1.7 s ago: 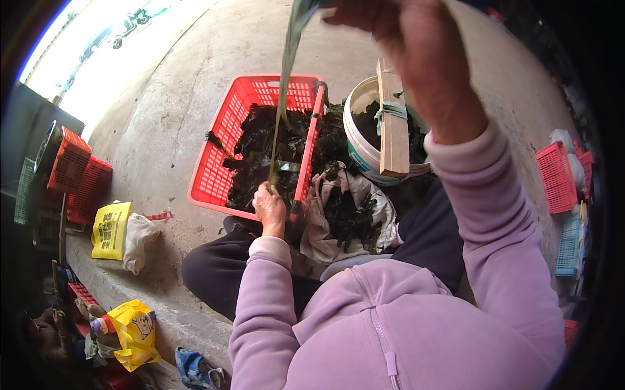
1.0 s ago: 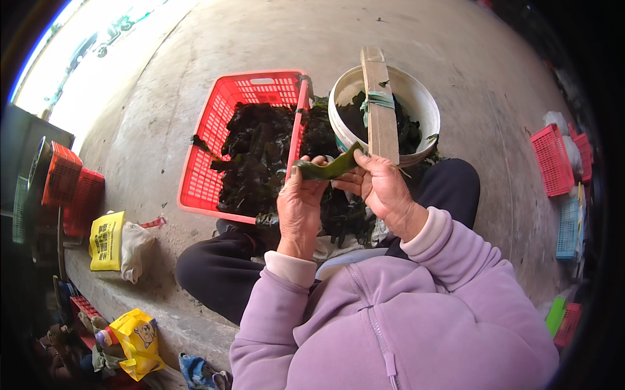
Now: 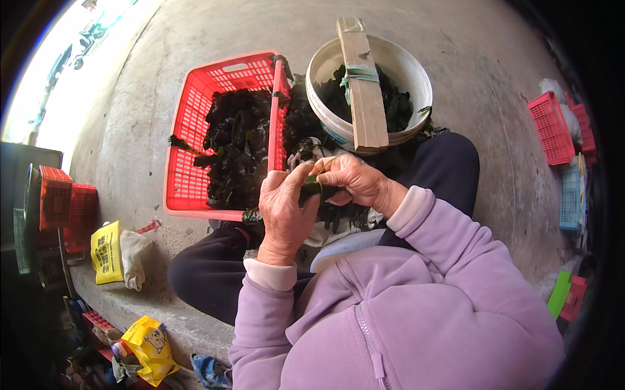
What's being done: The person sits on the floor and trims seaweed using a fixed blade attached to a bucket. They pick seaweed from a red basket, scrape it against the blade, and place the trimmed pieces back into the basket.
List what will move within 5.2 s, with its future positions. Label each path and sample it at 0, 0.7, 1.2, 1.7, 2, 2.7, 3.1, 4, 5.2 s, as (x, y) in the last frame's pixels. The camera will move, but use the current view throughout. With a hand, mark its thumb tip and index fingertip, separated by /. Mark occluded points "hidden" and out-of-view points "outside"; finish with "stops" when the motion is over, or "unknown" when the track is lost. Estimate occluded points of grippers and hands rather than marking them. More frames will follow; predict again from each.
long green seaweed strip: (313, 186) (316, 199) (312, 182) (312, 178) (314, 185) (308, 188) (319, 164) (341, 78) (360, 115)
left hand: (311, 194)/(311, 174) (312, 194)/(309, 175) (307, 188)/(302, 183) (310, 191)/(305, 186) (314, 194)/(305, 189) (276, 189)/(281, 193) (299, 186)/(293, 187) (325, 76)/(314, 85) (304, 145)/(300, 134)
right hand: (317, 172)/(315, 176) (316, 196)/(327, 199) (320, 182)/(320, 186) (323, 182)/(318, 180) (321, 194)/(317, 190) (326, 190)/(324, 188) (353, 168)/(356, 164) (360, 74)/(363, 80) (418, 56)/(401, 72)

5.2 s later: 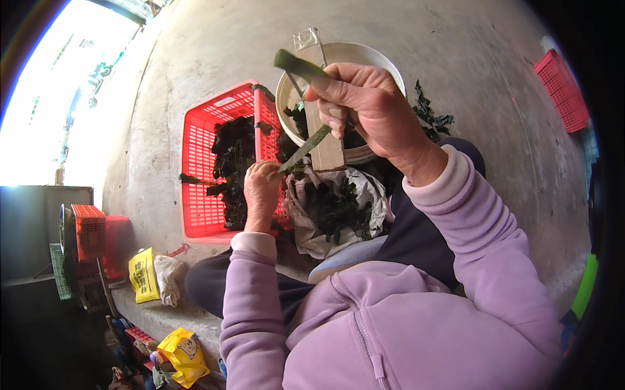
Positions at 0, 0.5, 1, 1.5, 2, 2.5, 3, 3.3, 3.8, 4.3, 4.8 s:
long green seaweed strip: (311, 142) (258, 188) (235, 185) (271, 192) (254, 175) (246, 186) (273, 194) (293, 200) (274, 219) (289, 218) (281, 215)
left hand: (282, 173)/(277, 163) (229, 190)/(226, 184) (231, 189)/(230, 187) (242, 189)/(243, 165) (253, 185)/(253, 182) (252, 195)/(285, 204) (244, 196)/(258, 184) (259, 198)/(267, 199) (282, 229)/(284, 229) (287, 223)/(282, 210) (285, 213)/(277, 205)
right hand: (319, 80)/(310, 103) (294, 160)/(311, 150) (227, 189)/(241, 197) (230, 187)/(238, 191) (260, 172)/(277, 164) (235, 175)/(248, 177) (285, 183)/(291, 188) (310, 186)/(310, 181) (272, 209)/(276, 211) (282, 210)/(289, 212) (284, 211)/(291, 218)

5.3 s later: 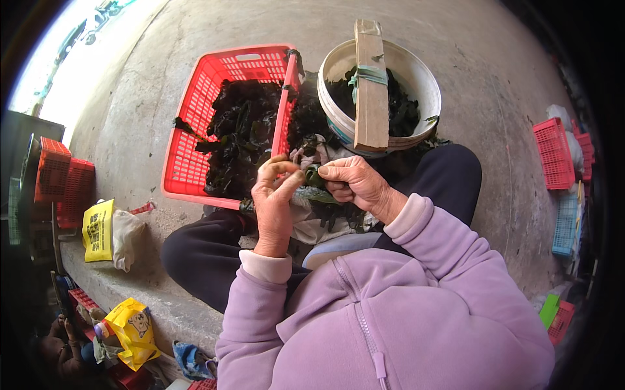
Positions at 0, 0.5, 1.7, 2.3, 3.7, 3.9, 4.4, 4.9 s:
long green seaweed strip: (312, 178) (315, 170) (352, 76) (424, 73) (342, 163) (343, 172) (345, 171) (330, 158)
left hand: (299, 174)/(294, 175) (273, 162)/(277, 175) (331, 80)/(323, 83) (381, 133)/(387, 158) (337, 177)/(335, 165) (341, 182)/(337, 169) (333, 175)/(330, 164) (295, 152)/(297, 149)
right hand: (322, 169)/(326, 180) (341, 163)/(341, 170) (366, 69)/(375, 76) (423, 63)/(413, 67) (346, 158)/(343, 159) (348, 166)/(345, 170) (359, 166)/(349, 169) (360, 162)/(359, 163)

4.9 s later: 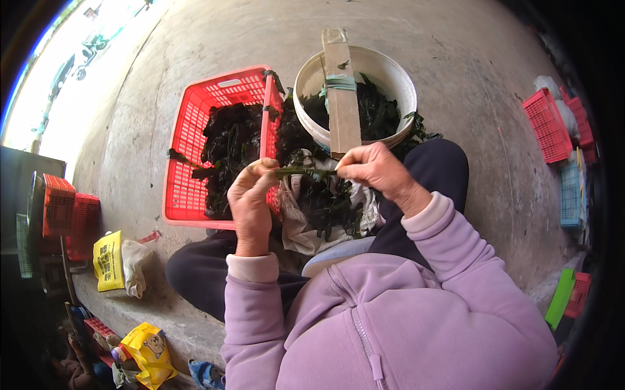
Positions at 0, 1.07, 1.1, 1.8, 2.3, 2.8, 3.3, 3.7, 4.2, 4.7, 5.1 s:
long green seaweed strip: (307, 172) (325, 182) (327, 182) (331, 187) (320, 189) (327, 193) (326, 179) (329, 183) (329, 191) (330, 180) (338, 166)
left hand: (273, 171)/(274, 168) (286, 166)/(300, 168) (287, 167)/(300, 169) (321, 195)/(323, 182) (322, 193)/(318, 187) (321, 194)/(312, 183) (323, 190)/(317, 184) (324, 191)/(320, 189) (322, 191)/(325, 194) (306, 191)/(303, 191) (336, 173)/(335, 156)
right hand: (336, 171)/(335, 172) (340, 185)/(341, 188) (343, 185)/(344, 188) (335, 176)/(337, 178) (325, 187)/(329, 181) (335, 194)/(333, 194) (336, 186)/(329, 181) (334, 188)/(331, 174) (337, 205)/(336, 186) (360, 171)/(359, 168) (354, 163)/(352, 161)

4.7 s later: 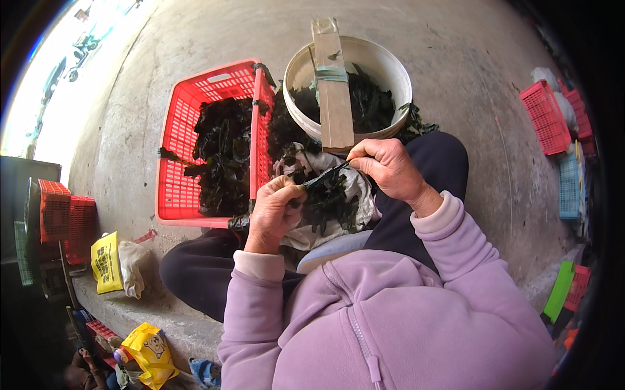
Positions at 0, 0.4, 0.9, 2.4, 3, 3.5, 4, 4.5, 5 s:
long green seaweed strip: (321, 176) (329, 162) (313, 90) hidden hidden hidden hidden hidden hidden
wide olive-green seaweed strip: hidden hidden hidden hidden (219, 176) (171, 167) (253, 180) (270, 195) (284, 195)
left hand: (297, 188)/(294, 188) (327, 169)/(326, 151) (299, 98)/(296, 97) (249, 193)/(245, 187) (218, 153)/(219, 151) (90, 177)/(94, 169) (297, 221)/(297, 198) (232, 188)/(246, 180) (242, 188)/(255, 182)
right hand: (352, 166)/(351, 163) (345, 159)/(343, 157) (337, 85)/(337, 86) (303, 112)/(303, 116) (252, 149)/(238, 124) (263, 182)/(265, 183) (240, 169)/(225, 174) (293, 218)/(291, 218) (313, 203)/(314, 208)

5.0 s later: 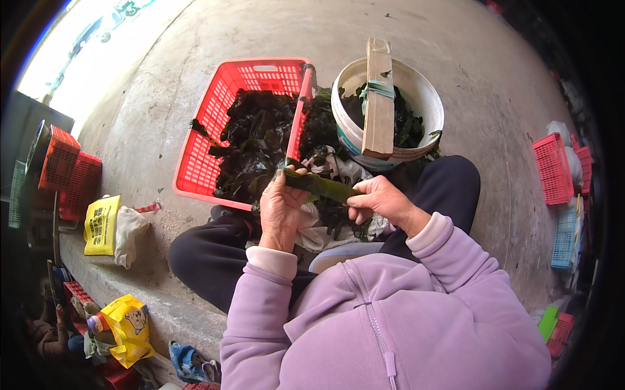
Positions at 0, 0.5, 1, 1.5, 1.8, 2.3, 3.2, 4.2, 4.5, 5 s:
wide olive-green seaweed strip: (321, 186) (344, 176) (326, 187) (329, 193) (328, 176) (324, 176) (375, 106) (394, 121) (400, 112) (381, 139)
left hand: (281, 171)/(294, 169) (342, 204)/(342, 196) (326, 193)/(325, 179) (324, 192)/(318, 177) (319, 185)/(316, 178) (308, 182)/(306, 184) (350, 104)/(342, 98) (374, 121)/(367, 113) (389, 135)/(407, 152) (368, 151)/(373, 153)
right hand: (348, 199)/(346, 204) (344, 162)/(339, 166) (332, 173)/(332, 181) (339, 185)/(339, 193) (339, 173)/(332, 180) (342, 174)/(338, 173) (394, 106)/(396, 109) (408, 89)/(408, 94) (428, 83)/(425, 89) (388, 120)/(375, 116)

